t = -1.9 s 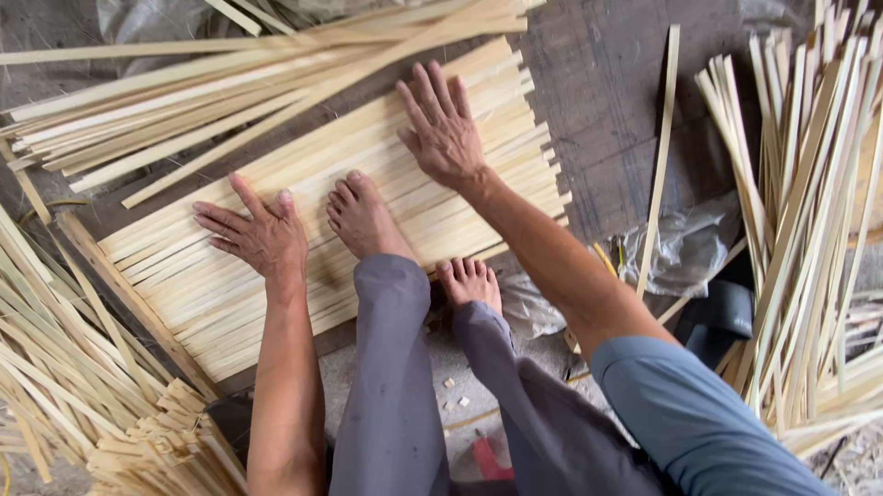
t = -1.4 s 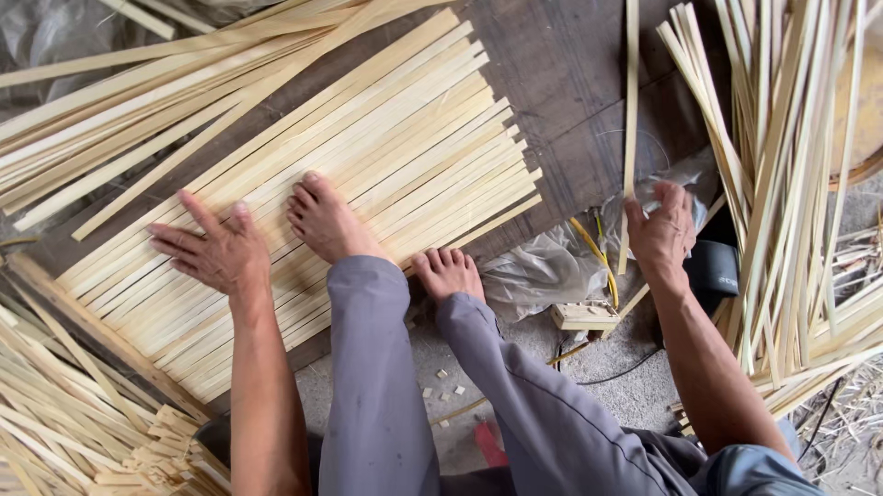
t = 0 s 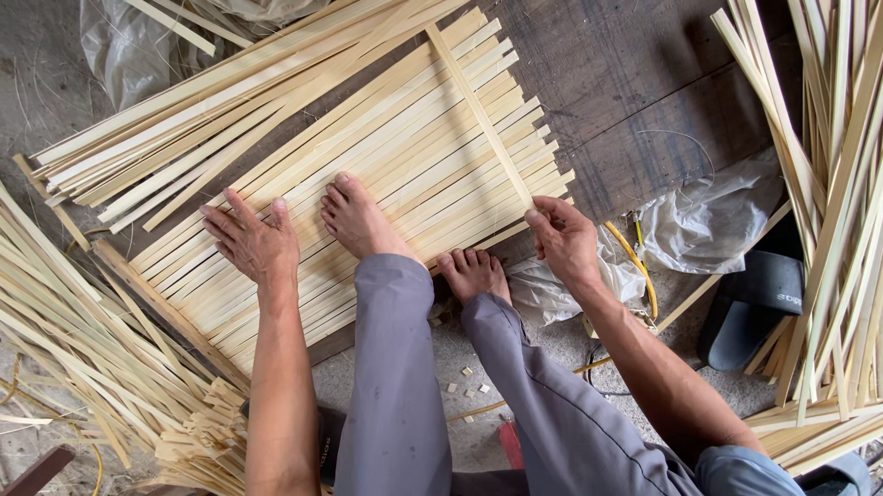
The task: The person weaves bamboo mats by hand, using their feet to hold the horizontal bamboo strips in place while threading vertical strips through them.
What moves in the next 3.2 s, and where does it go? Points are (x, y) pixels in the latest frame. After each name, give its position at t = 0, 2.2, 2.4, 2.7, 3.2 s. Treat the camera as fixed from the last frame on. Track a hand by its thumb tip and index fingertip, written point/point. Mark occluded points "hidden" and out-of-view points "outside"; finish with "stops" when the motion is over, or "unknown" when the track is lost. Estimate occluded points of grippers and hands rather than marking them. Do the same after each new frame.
short bamboo guide strip: (484, 124) (511, 167) (517, 163) (517, 158) (505, 154)
yellow-green pencil: hidden (638, 221) (638, 221) (645, 213) (699, 109)
right hand: (528, 213)/(527, 203) (557, 249)/(562, 246) (652, 229)/(659, 225) (644, 226)/(658, 224) (767, 139)/(749, 140)

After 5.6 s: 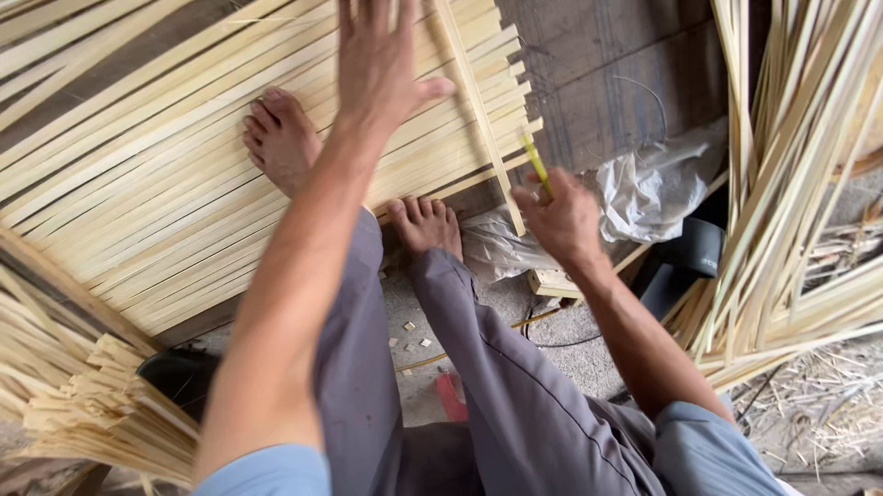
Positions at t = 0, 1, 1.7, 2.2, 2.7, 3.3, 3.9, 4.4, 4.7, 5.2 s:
short bamboo guide strip: (475, 107) outside outside stops
yellow-green pencil: (537, 165) (660, 111) (431, 163) stops
batch of flat bamboo strips: (269, 152) (259, 114) (288, 111) (313, 97) (199, 358) (179, 421) stops
long pale bamboo strip: hidden hidden hidden hidden hidden (331, 134) (244, 176) (229, 195) (226, 178) (251, 189)
long pale bamboo strip: hidden hidden hidden hidden hidden outside outside (320, 49) (276, 151) (241, 184)
left hand: (430, 75)/outside (232, 117)/(158, 53) (259, 106)/(251, 95) (320, 85)/(320, 78) (258, 391)/(253, 397) (237, 237)/(183, 246) (271, 163)/(198, 189) (271, 168)/(189, 200) (271, 169)/(193, 190) (281, 167)/(204, 189)
right hand: (523, 185)/(534, 178) (665, 115)/(676, 119) (503, 122)/(505, 101) (532, 129)/(534, 113) outside (436, 80)/(449, 72) outside outside (406, 81)/(412, 64) outside

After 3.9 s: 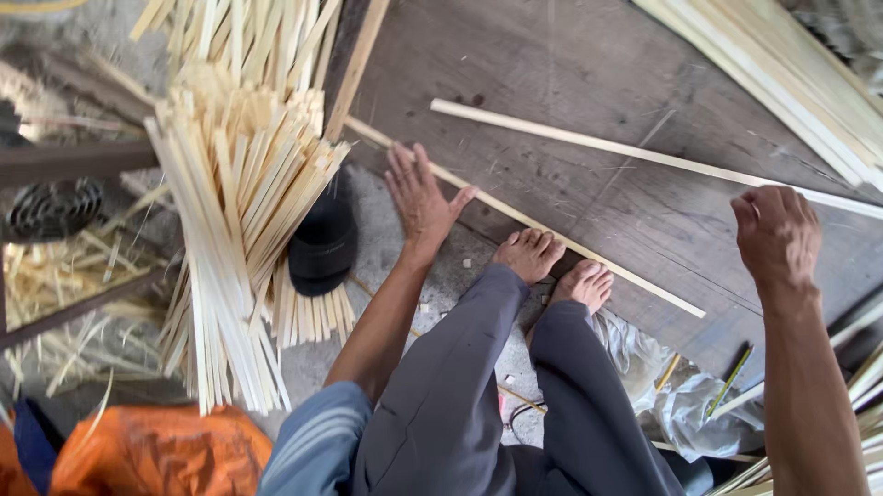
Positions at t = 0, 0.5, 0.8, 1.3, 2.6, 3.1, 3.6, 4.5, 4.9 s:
long pale bamboo strip: (524, 218) (503, 222) (514, 208) (526, 238) stops
long pale bamboo strip: (662, 160) (601, 185) (524, 207) (529, 230) stops
small bunch of bamboo strips: hidden hidden hidden outside outside (634, 28) (554, 177) (543, 215) (549, 224)
left hand: (474, 185)/(411, 145) (474, 190)/(403, 146) (471, 189)/(410, 143) (476, 194)/(418, 150) (483, 196)/(417, 161) (482, 194)/(419, 152) (481, 200)/(415, 155) (481, 188)/(433, 145) (481, 186)/(430, 143)
right hand: (739, 215)/(749, 211) (689, 246)/(697, 252) (612, 246)/(624, 242) (758, 122)/(833, 76) outside (669, 122)/(665, 128) (657, 267)/(665, 277) (636, 264)/(651, 273) (653, 261)/(657, 257)

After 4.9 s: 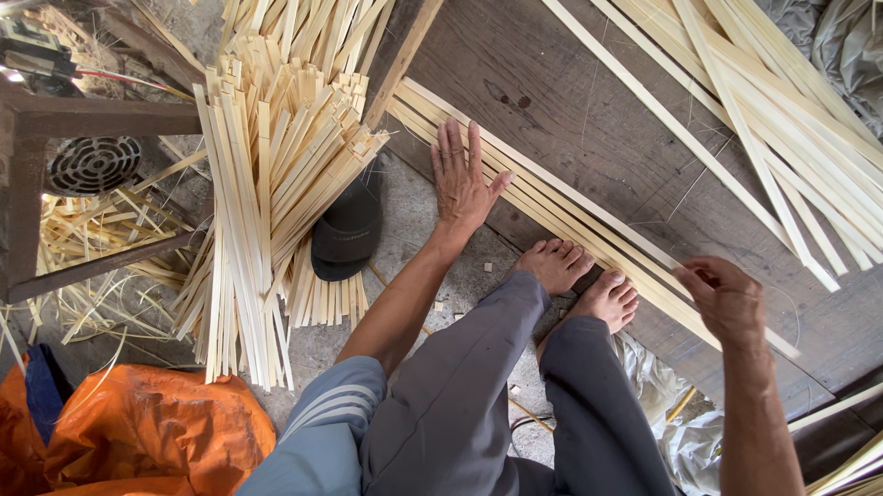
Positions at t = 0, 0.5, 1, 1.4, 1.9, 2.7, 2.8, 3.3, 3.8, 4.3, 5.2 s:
long pale bamboo strip: (690, 143) (690, 143) (634, 211) (602, 206) stops
long pale bamboo strip: hidden hidden (701, 119) (671, 102) (633, 187) (612, 203) stops
pair of bamboo strips: hidden hidden hidden hidden hidden (632, 188) (634, 188) (631, 184) (643, 185) (602, 193) (602, 193)
thin bamboo strip: hidden hidden hidden hidden hidden (678, 119) (678, 119) (678, 119) (678, 119) (657, 103) (615, 180)
left hand: (514, 175)/(468, 125) (512, 174)/(470, 125) (517, 166)/(469, 117) (504, 184)/(465, 138) (552, 154)/(518, 100) (531, 160)/(488, 108) (531, 161)/(487, 109) (532, 160)/(488, 109) (532, 159)/(501, 109) (533, 154)/(504, 103) (531, 145)/(506, 101)
right hand: (681, 273)/(686, 269) (682, 221)/(696, 213) (687, 242)/(690, 250) (719, 177)/(740, 170) (709, 245)/(717, 248) (712, 258)/(726, 256) (713, 256)/(720, 260) (697, 248)/(707, 258) (722, 237)/(728, 240) (730, 200)/(747, 194) (787, 165)/(823, 151)

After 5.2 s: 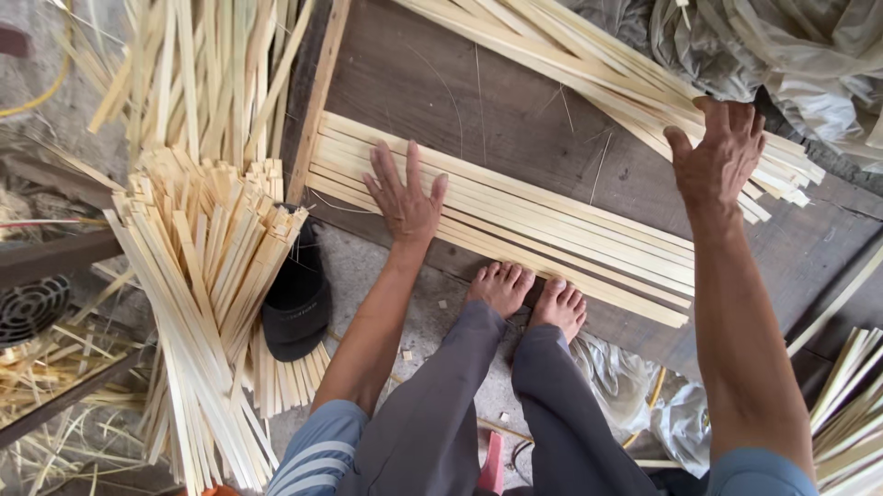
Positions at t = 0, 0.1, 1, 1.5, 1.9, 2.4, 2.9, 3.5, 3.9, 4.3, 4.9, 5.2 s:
small bunch of bamboo strips: (607, 85) (606, 81) (564, 165) (567, 157) (561, 169) (551, 167) (557, 175) (545, 164) (535, 171) (535, 171) (511, 160) (510, 163)
long pale bamboo strip: hidden hidden hidden hidden hidden hidden hidden hidden (592, 94) (581, 162) (508, 138) (506, 140)
left hand: (446, 177)/(412, 143) (442, 175)/(407, 144) (442, 172)/(398, 139) (442, 169)/(409, 133) (436, 161)/(397, 128) (440, 162)/(411, 127) (438, 164)/(408, 125) (440, 155)/(416, 118) (435, 155)/(411, 118) (439, 151)/(416, 114) (431, 144)/(415, 110) (426, 145)/(413, 112)
right hand: (668, 141)/(691, 123) (678, 128)/(698, 115) (645, 215)/(659, 227) (636, 193)/(647, 192) (640, 195)/(648, 196) (626, 193)/(648, 197) (639, 191)/(648, 194) (610, 180)/(620, 176) (672, 142)/(680, 141) (643, 182)/(652, 184) (616, 196)/(657, 174) (602, 199)/(643, 175)

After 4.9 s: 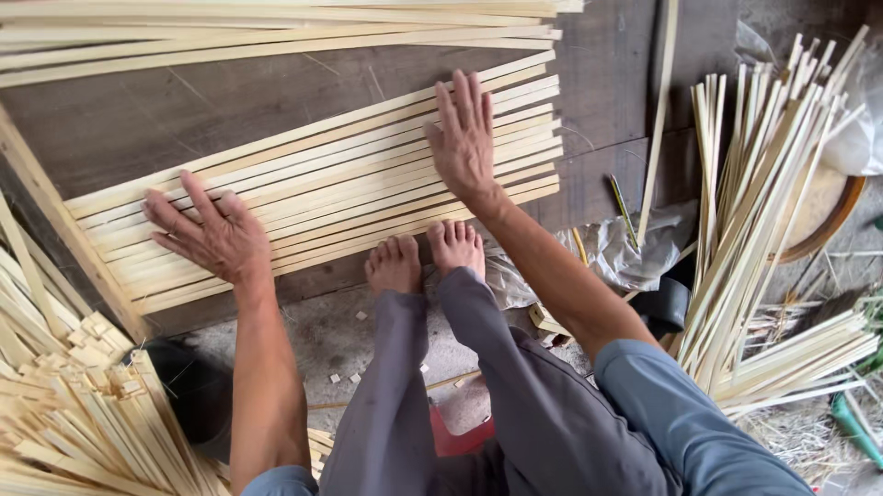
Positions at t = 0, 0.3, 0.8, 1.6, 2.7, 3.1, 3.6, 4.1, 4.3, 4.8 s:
short bamboo guide strip: (658, 124) (658, 124) (658, 124) (570, 171) (529, 206) (530, 207) (528, 207) (526, 194) (528, 195) (536, 192)
yellow-green pencil: (624, 211) (624, 211) (624, 211) (624, 211) (624, 211) (624, 211) (624, 211) (624, 211) (614, 233) (610, 163)
small bunch of bamboo strips: (317, 154) (324, 155) (306, 169) stops
long pale bamboo strip: (310, 131) (313, 133) (294, 145) stops
left hand: (225, 194)/(184, 174) (222, 197)/(187, 176) (195, 214)/(159, 193) (463, 83)/(460, 26) (492, 192)/(503, 133) (501, 220)/(499, 123) (498, 214)/(491, 119) (505, 211)/(492, 111) (503, 215)/(500, 112) (504, 215)/(504, 111)
right hand: (430, 123)/(443, 82) (421, 134)/(434, 90) (559, 168)/(565, 155) (551, 271)/(544, 274) (516, 270)/(510, 277) (511, 269)/(506, 280) (538, 218)/(552, 222) (568, 223)/(581, 221) (604, 243)/(617, 240) (578, 149)/(575, 142)

